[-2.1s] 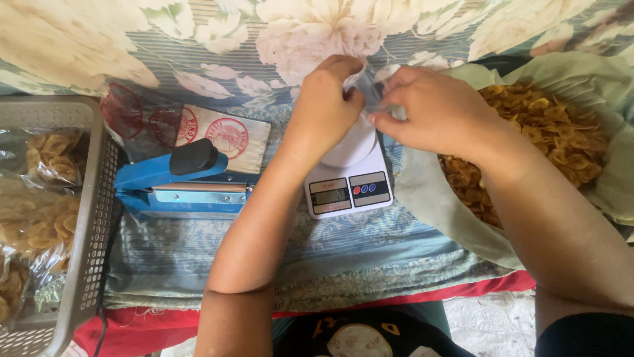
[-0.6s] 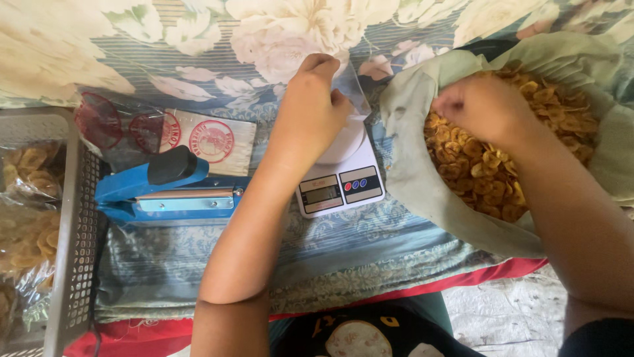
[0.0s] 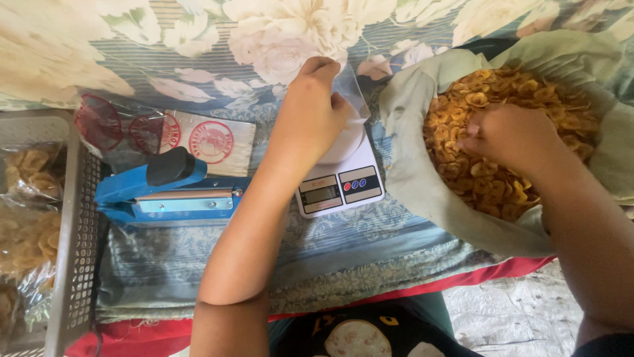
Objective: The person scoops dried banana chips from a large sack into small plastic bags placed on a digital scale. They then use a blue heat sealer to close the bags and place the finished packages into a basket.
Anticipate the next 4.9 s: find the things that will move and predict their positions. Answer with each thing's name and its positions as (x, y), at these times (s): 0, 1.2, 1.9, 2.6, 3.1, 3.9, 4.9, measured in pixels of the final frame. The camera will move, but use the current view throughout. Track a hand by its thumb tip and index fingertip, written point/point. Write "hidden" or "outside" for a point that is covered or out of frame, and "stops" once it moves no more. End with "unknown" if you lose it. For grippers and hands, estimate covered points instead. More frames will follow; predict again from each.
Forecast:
left hand: (333, 99)/(336, 69) (326, 93)/(329, 62) (338, 103)/(343, 78) (332, 100)/(335, 68) (334, 103)/(338, 77) (343, 105)/(346, 81) (347, 105)/(350, 80)
right hand: (464, 147)/(476, 140) (455, 132)/(456, 125) (467, 130)/(466, 120) (450, 82)/(454, 72) (494, 127)/(495, 117) (451, 89)/(451, 80) (410, 70)/(413, 59)

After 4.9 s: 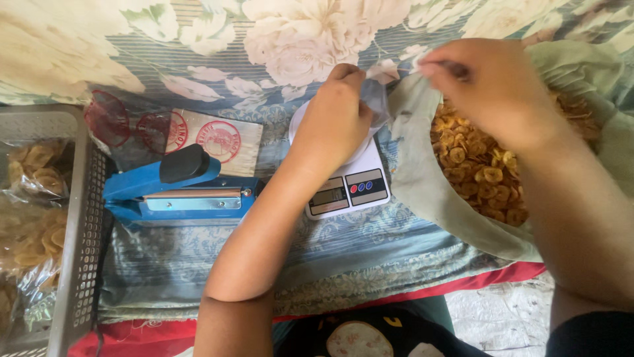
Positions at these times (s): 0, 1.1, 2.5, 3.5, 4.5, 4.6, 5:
yellow banana chip: hidden hidden hidden hidden (486, 110) (462, 86) hidden
left hand: (360, 105)/(364, 81) (363, 108)/(366, 88) (351, 104)/(352, 89) (356, 104)/(358, 89) stops
right hand: (425, 73)/(427, 62) (390, 84)/(385, 69) (487, 116)/(479, 108) (464, 95)/(466, 86) (491, 111)/(491, 104) (472, 90)/(473, 79) (433, 64)/(431, 53)

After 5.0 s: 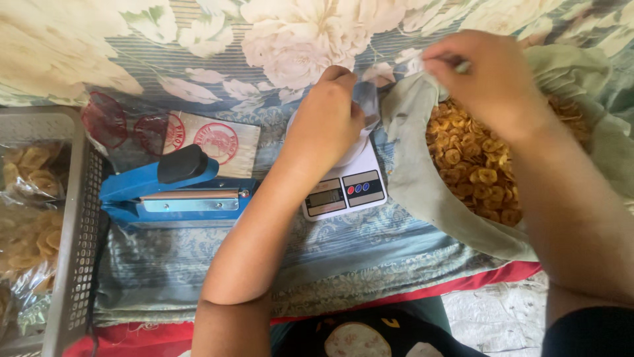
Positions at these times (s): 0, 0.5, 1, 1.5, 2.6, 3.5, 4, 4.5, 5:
left hand: (351, 106)/(354, 88) (354, 107)/(358, 91) (354, 105)/(357, 90) (353, 105)/(356, 91) (350, 104)/(358, 75) (367, 114)/(369, 91) (364, 110)/(367, 93) (360, 113)/(364, 94) (361, 113)/(364, 98)
right hand: (429, 67)/(427, 57) (486, 121)/(483, 110) (508, 124)/(499, 107) (497, 125)/(503, 111) (491, 126)/(495, 113) (434, 98)/(426, 85) (491, 159)/(498, 140) (502, 125)/(498, 117) (491, 124)/(486, 111)

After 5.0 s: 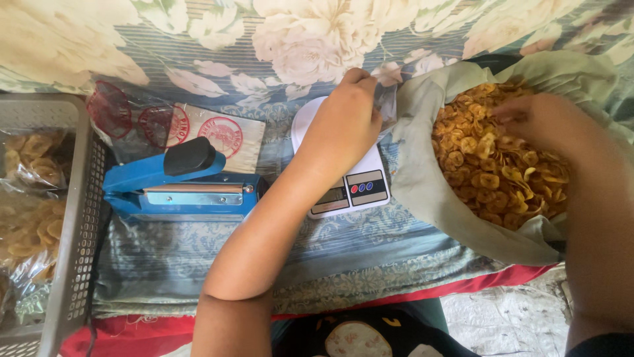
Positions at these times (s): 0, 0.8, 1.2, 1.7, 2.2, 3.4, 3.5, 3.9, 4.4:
yellow banana chip: hidden hidden hidden hidden hidden (470, 127) (468, 125) (395, 94) hidden
left hand: (370, 111)/(373, 96) (360, 100)/(367, 79) (363, 104)/(369, 83) (367, 106)/(372, 87) (371, 112)/(374, 90) (367, 110)/(374, 93) (369, 111)/(374, 95) (375, 115)/(377, 98) (368, 111)/(371, 98)
right hand: (497, 126)/(492, 113) (485, 140)/(483, 127) (499, 153)/(494, 133) (489, 160)/(484, 152) (474, 129)/(472, 123) (481, 135)/(480, 125) (477, 131)/(478, 122) (405, 97)/(395, 76) (458, 142)/(456, 133)

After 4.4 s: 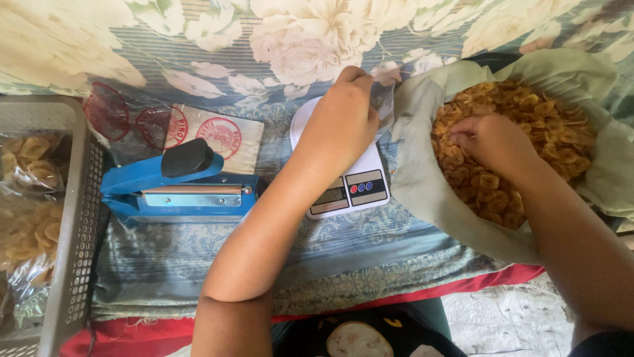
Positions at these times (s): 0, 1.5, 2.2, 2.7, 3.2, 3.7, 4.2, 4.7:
yellow banana chip: hidden hidden hidden hidden hidden (459, 149) (411, 92) hidden
right hand: (457, 140)/(455, 131) (473, 130)/(469, 121) (479, 98)/(468, 86) (518, 147)/(523, 139) (481, 131)/(478, 120) (460, 149)/(460, 146) (412, 86)/(408, 71) (494, 187)/(491, 169)

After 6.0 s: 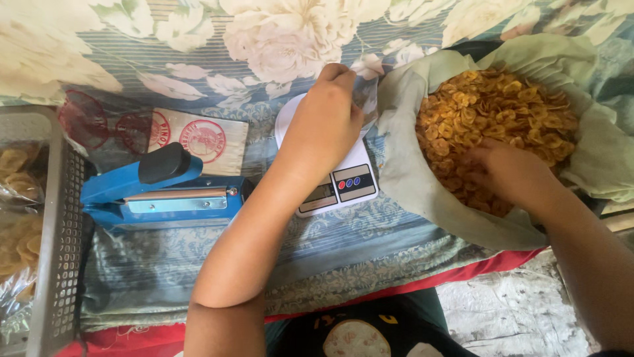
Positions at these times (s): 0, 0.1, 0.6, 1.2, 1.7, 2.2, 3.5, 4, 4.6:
small clear plastic bag: (366, 99) (366, 101) (369, 97) (349, 94) (366, 93) (352, 94) (354, 93) (369, 96) (363, 95)
left hand: (351, 108)/(355, 87) (351, 107)/(356, 85) (359, 115)/(359, 95) (333, 96)/(337, 77) (352, 104)/(355, 85) (334, 95)/(339, 73) (337, 96)/(342, 69) (356, 104)/(360, 85) (355, 108)/(355, 80)
right hand: (468, 178)/(467, 166) (473, 171)/(472, 164) (390, 93)/(392, 84) (459, 155)/(463, 144) (383, 75)/(379, 51) (464, 149)/(472, 142) (486, 153)/(484, 149) (483, 133)/(484, 123) (413, 99)/(411, 85)

